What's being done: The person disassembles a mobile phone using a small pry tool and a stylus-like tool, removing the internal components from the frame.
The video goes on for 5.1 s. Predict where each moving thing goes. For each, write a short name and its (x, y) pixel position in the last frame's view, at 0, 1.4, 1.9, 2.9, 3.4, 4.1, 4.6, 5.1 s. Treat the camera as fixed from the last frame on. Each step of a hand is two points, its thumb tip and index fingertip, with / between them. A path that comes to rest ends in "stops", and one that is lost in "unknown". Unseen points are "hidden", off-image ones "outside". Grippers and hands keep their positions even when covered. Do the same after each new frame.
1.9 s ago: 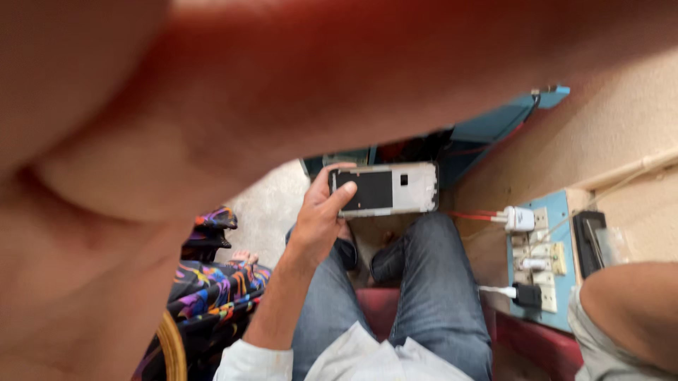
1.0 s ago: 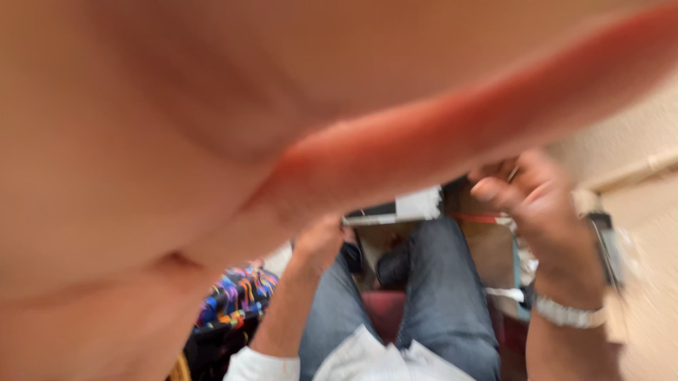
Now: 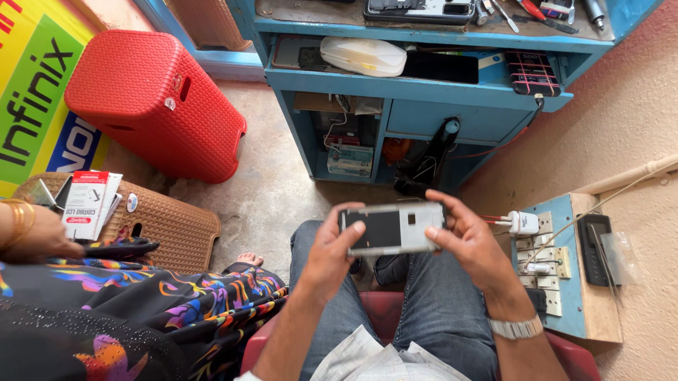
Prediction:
silver phone frame with black panel: (391, 229) (388, 224) (392, 285) (379, 147) (377, 143) (383, 217) (381, 218) (383, 238)
left hand: (360, 225)/(362, 209) (360, 228)/(361, 200) (364, 287)/(364, 261) (348, 154)/(347, 126) (347, 149)/(346, 120) (351, 224)/(351, 196) (351, 224)/(350, 197) (352, 248)/(352, 220)
right hand: (430, 232)/(427, 197) (426, 224)/(422, 201) (430, 269)/(419, 254) (426, 135)/(416, 116) (424, 130)/(415, 112) (427, 203)/(417, 186) (427, 205)/(417, 187) (426, 228)/(416, 213)

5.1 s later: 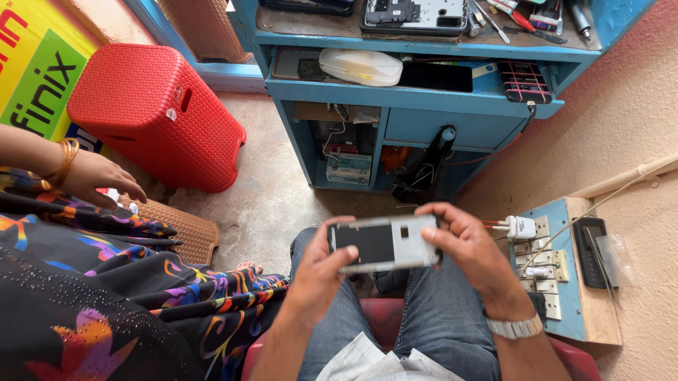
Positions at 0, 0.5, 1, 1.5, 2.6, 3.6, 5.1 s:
silver phone frame with black panel: (385, 243) (391, 280) (391, 266) (380, 230) (386, 243) (395, 254) (405, 292)
slim metal pry tool: hidden hidden hidden hidden hidden (442, 276) (427, 281)
left hand: (354, 253)/(354, 226) (361, 285)/(362, 260) (361, 272)/(360, 246) (361, 230)/(361, 214) (366, 242)/(371, 236) (381, 246)/(382, 227) (394, 263)/(398, 250)
right hand: (428, 233)/(417, 219) (430, 267)/(420, 257) (431, 251)/(421, 238) (478, 214)/(472, 204) (498, 4)/(500, 7) (442, 247)/(428, 232) (406, 268)/(406, 256)

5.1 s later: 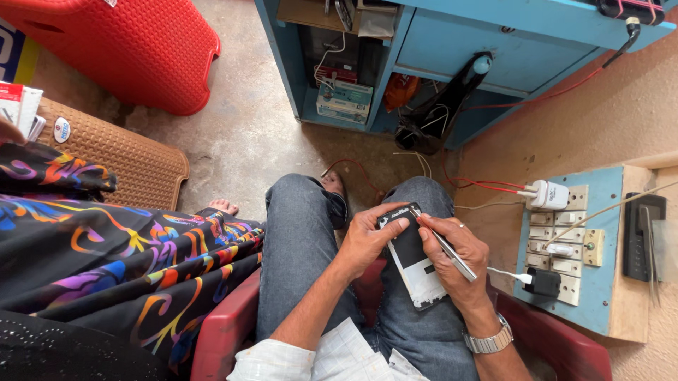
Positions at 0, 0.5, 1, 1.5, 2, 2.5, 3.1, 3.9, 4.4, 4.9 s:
silver phone frame with black panel: (413, 257) (412, 257) (413, 257) (411, 256) (410, 253) (412, 248) (428, 228) stops
slim metal pry tool: (447, 249) (444, 247) (443, 249) (440, 248) (435, 250) (457, 249) (426, 246) (423, 244) stops
left hand: (405, 223)/(410, 208) (404, 223)/(410, 208) (404, 223)/(410, 208) (404, 222)/(410, 208) (404, 221)/(410, 206) (403, 218)/(403, 202) (396, 221)/(393, 199) stops
right hand: (422, 231)/(423, 217) (420, 232)/(421, 216) (419, 231)/(421, 216) (419, 231)/(421, 216) (417, 232)/(421, 217) (436, 227)/(442, 213) (404, 232)/(408, 220) (401, 232)/(404, 217) stops

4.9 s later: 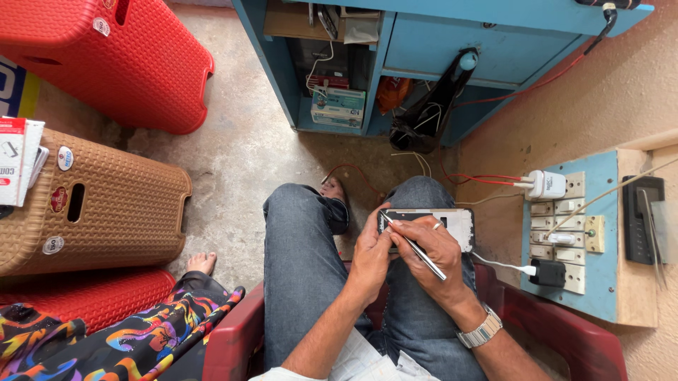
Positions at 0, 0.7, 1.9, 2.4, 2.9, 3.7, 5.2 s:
slim metal pry tool: (415, 249) (417, 249) (416, 257) (419, 259) (420, 258) (430, 249) (418, 253)
right hand: (393, 236)/(394, 221) (398, 232)/(401, 222) (392, 244)/(394, 233) (393, 245)/(395, 233) (397, 241)/(399, 230) (407, 234)/(409, 225) (396, 242)/(396, 231)

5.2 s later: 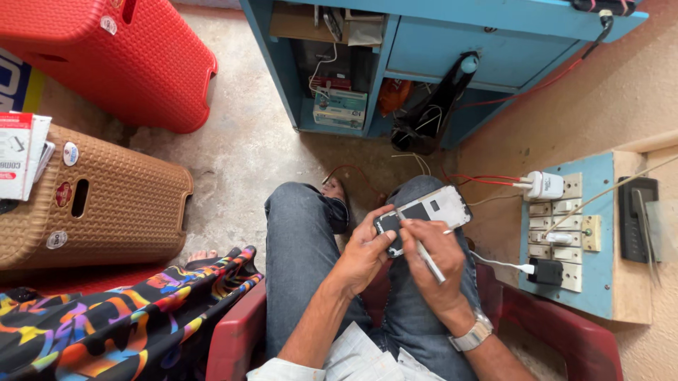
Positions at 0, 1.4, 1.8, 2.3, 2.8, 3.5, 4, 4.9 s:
silver phone frame with black panel: (422, 220) (427, 223) (425, 223) (419, 225) (416, 227) (406, 232) stops
slim metal pry tool: (422, 249) (416, 256) (429, 248) (431, 248) (467, 237) (470, 240) (462, 240) (455, 244)
right hand: (400, 237)/(400, 227) (398, 240)/(400, 229) (404, 235)/(405, 225) (416, 231)/(418, 219) (450, 216)/(454, 207) (450, 219)/(455, 211) (443, 220)/(447, 212) (434, 223)/(438, 214)

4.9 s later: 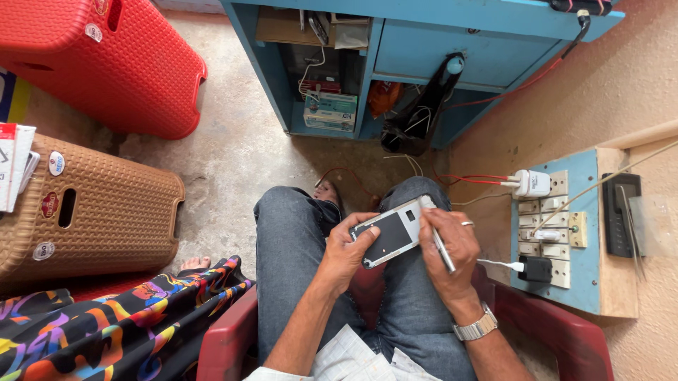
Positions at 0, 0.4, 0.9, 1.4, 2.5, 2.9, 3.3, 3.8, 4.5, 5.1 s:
silver phone frame with black panel: (395, 231) (398, 227) (398, 227) (397, 228) (403, 224) (404, 230) (409, 223) (411, 222) (412, 222) (406, 224)
slim metal pry tool: (439, 242) (416, 247) (444, 240) (454, 234) (401, 254) (435, 247) (425, 247) (406, 255) (407, 255) (433, 245)
right hand: (418, 222)/(421, 213) (406, 231)/(407, 222) (423, 219)/(426, 211) (436, 212)/(441, 204) (388, 241)/(389, 228) (418, 226)/(420, 215) (408, 226)/(411, 217) (386, 238)/(386, 227) (384, 242)/(383, 229) (413, 224)/(414, 215)

